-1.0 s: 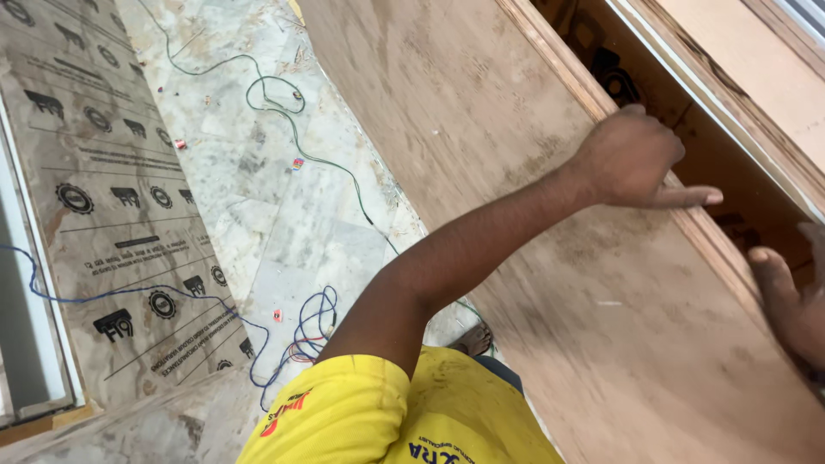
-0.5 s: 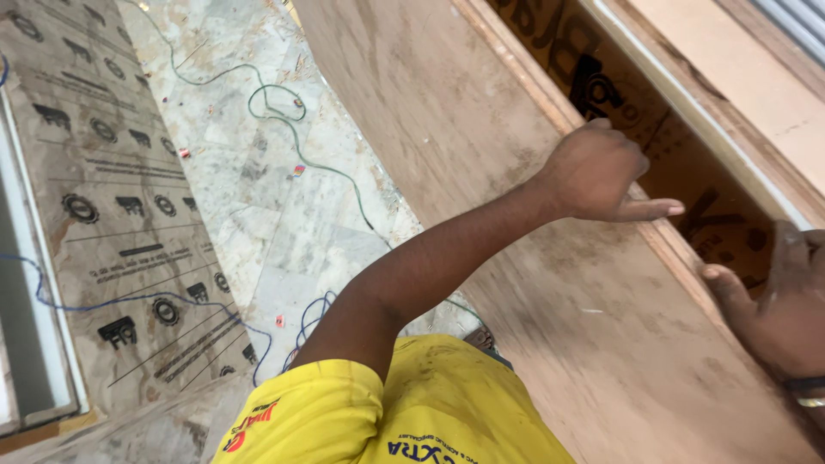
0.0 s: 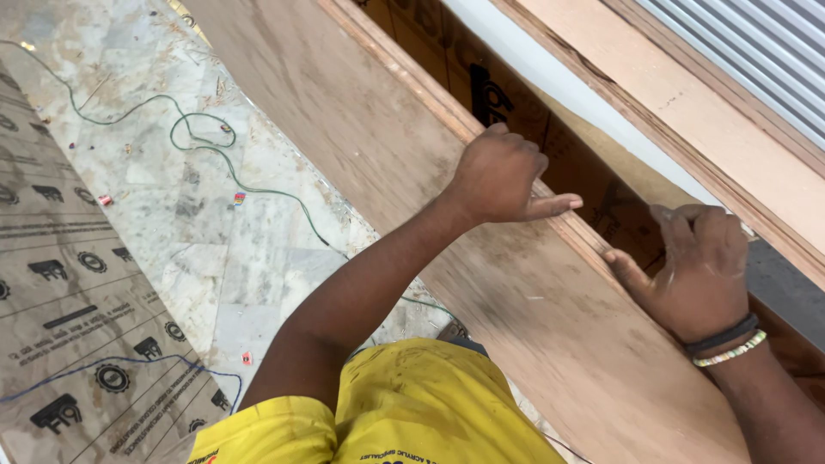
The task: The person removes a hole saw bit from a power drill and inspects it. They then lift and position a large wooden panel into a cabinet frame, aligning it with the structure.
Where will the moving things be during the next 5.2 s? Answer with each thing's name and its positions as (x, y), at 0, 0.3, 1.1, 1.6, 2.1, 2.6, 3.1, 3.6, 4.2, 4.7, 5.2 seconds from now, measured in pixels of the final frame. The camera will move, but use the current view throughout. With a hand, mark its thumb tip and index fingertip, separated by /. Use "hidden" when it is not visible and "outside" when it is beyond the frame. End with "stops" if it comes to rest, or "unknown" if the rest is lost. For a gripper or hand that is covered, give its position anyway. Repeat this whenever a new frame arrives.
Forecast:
large plywood panels: (477, 245) (483, 240) (474, 255) (469, 264) (482, 263) (471, 264) (466, 268) (463, 261) stops
dark brown printed laminate sheet: (580, 168) (568, 168) (558, 181) (567, 171) (569, 187) (558, 201) (456, 117) hidden hidden hidden hidden
tan veneer sheet: (606, 148) (606, 148) (606, 148) (606, 148) (606, 148) (606, 148) (606, 148) (432, 93) (448, 96) (422, 92) (585, 240)
left hand: (575, 205)/(515, 187) (576, 197)/(514, 180) (561, 206)/(505, 183) (560, 208)/(505, 186) (557, 204)/(499, 189) (553, 204)/(510, 186) (552, 210)/(534, 149) (545, 208)/(484, 182) (544, 208)/(484, 183) (541, 211)/(511, 158) (542, 212)/(487, 183)
right hand: (609, 255)/(661, 211) (605, 252)/(644, 211) (602, 252)/(632, 198) (603, 240)/(649, 171) (590, 241)/(628, 225) (589, 242)/(600, 260) (592, 241)/(589, 252) (597, 240)/(595, 254) (593, 242)/(584, 256) (587, 244)/(584, 260) (645, 220)/(664, 204)

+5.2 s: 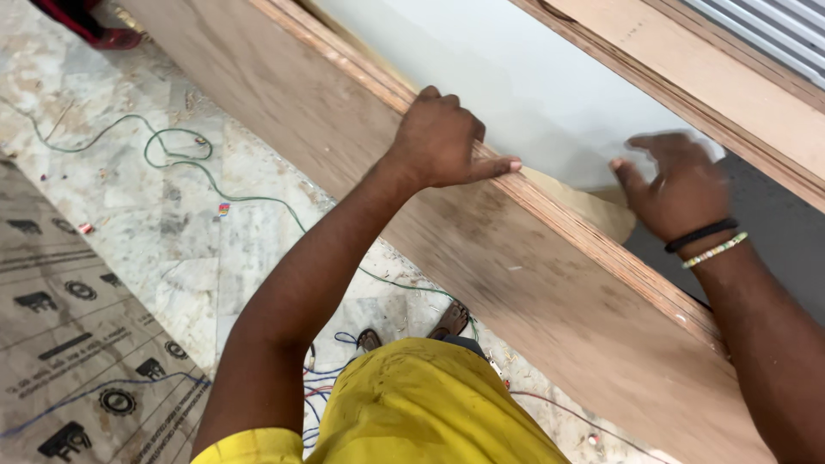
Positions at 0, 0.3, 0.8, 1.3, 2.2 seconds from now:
large plywood panels: (445, 226) (445, 228) (444, 227) (363, 144) (293, 65)
tan veneer sheet: (561, 193) (563, 195) (575, 204) (431, 55) (431, 55)
white laminate sheet: (522, 84) (522, 83) (454, 54) outside outside
left hand: (516, 170)/(460, 150) (516, 171)/(465, 145) (524, 171)/(462, 154) (534, 172)/(511, 129) (336, 146)/(353, 97)
right hand: (617, 167)/(635, 150) (631, 172)/(687, 125) (570, 105)/(592, 105) (471, 38)/(486, 29) (337, 46)/(387, 17)

